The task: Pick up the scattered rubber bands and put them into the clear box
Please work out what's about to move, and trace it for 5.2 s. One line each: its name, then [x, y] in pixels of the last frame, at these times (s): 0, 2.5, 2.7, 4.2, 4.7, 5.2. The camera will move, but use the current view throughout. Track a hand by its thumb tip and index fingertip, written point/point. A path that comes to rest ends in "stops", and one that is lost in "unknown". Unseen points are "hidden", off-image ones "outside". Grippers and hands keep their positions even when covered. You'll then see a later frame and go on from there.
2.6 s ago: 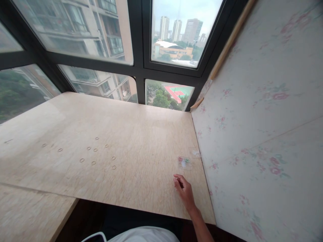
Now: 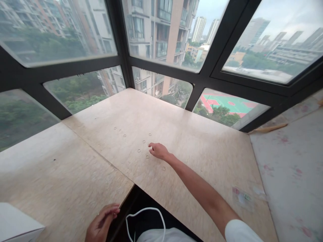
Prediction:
thin tan rubber band: [139, 151] [251, 201] hidden hidden hidden hidden
thin tan rubber band: [115, 128] [115, 128] [115, 128] [114, 128] [117, 130] [152, 134]
left hand: [115, 212]/[117, 211] outside [201, 196]/[196, 194] [114, 130]/[114, 128] [117, 130]/[117, 131] [149, 135]/[148, 135]
right hand: [150, 150]/[148, 147] [252, 201]/[249, 201] [248, 206]/[242, 202] unknown

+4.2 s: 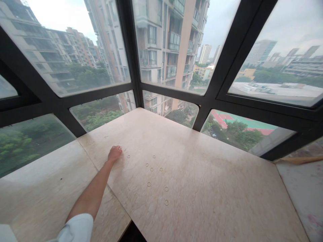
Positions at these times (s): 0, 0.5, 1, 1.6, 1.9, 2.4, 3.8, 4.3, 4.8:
thin tan rubber band: [120, 148] [123, 150] [157, 163] outside outside hidden hidden hidden hidden
left hand: [120, 150]/[121, 148] [123, 150]/[123, 152] [151, 161]/[150, 160] [243, 224]/[239, 225] outside outside outside [178, 241]/outside [177, 238]/[180, 241]

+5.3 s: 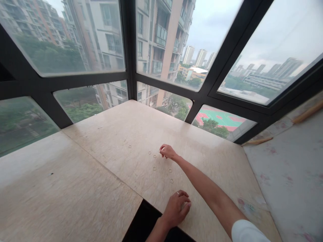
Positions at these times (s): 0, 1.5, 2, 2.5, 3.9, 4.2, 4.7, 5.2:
thin tan rubber band: [160, 150] [263, 213] [257, 209] hidden hidden hidden hidden hidden
thin tan rubber band: [150, 153] [150, 153] [150, 153] [150, 153] [150, 154] [160, 152] [211, 174] [249, 202]
right hand: [158, 151]/[160, 152] [266, 211]/[262, 214] [262, 210]/[256, 207] [241, 227]/[233, 219] [230, 224]/[226, 219] [231, 226]/[225, 220] [236, 228]/[228, 224] [239, 228]/[230, 221]

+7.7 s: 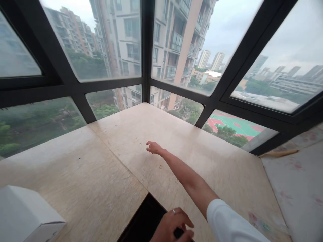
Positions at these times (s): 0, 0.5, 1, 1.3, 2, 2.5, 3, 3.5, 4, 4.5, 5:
thin tan rubber band: [140, 143] [141, 146] [151, 148] [176, 149] [237, 192] [270, 226] hidden hidden hidden hidden hidden
thin tan rubber band: [182, 170] [182, 170] [182, 170] [182, 170] [182, 170] [182, 170] [182, 170] [182, 170] [186, 172] [236, 192] [285, 227]
right hand: [146, 149]/[147, 146] [139, 148]/[140, 146] [150, 148]/[150, 148] [176, 149]/[176, 150] [241, 190]/[237, 191] [272, 224]/[269, 224] [267, 236]/[259, 230] [252, 240]/[244, 234] [249, 241]/[241, 234] outside/[242, 235] outside/[246, 236]

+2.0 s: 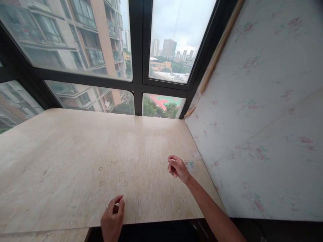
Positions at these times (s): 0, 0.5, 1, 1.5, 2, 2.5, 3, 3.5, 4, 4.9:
thin tan rubber band: [169, 161] [193, 166] hidden hidden hidden hidden hidden hidden hidden hidden
thin tan rubber band: [123, 173] [123, 173] [123, 173] [123, 173] [123, 175] [158, 167] [190, 164] [192, 164] hidden hidden
left hand: [123, 200]/[122, 198] [151, 196]/[150, 194] [145, 191]/[144, 190] [119, 179]/[119, 176] [124, 174]/[124, 175] [159, 167]/[158, 168] [190, 166]/[191, 166] [190, 165]/[192, 163] [153, 182]/[154, 179] [144, 191]/[148, 189]
right hand: [169, 159]/[169, 160] [192, 165]/[191, 165] [191, 174]/[189, 173] [186, 184]/[184, 182] [186, 186]/[182, 184] [186, 186]/[182, 185] [188, 185]/[183, 184] [188, 184]/[184, 183] [185, 183]/[182, 182] [127, 185]/[126, 185]

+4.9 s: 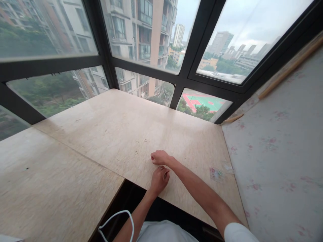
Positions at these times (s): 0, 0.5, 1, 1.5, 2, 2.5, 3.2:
thin tan rubber band: [152, 159] [167, 155] [210, 167] [225, 178] hidden hidden hidden
thin tan rubber band: [136, 153] [136, 153] [136, 153] [136, 153] [136, 153] [136, 152] [154, 151]
left hand: [167, 172]/[170, 172] [167, 172]/[170, 172] [169, 171]/[170, 171] [170, 171]/[170, 170] [151, 159]/[151, 158] [137, 152]/[135, 154] [155, 149]/[154, 153]
right hand: [154, 161]/[153, 161] [166, 157]/[166, 156] [209, 167]/[208, 168] [226, 178]/[226, 178] [221, 187]/[220, 187] [219, 187]/[218, 185] [218, 186]/[216, 185]

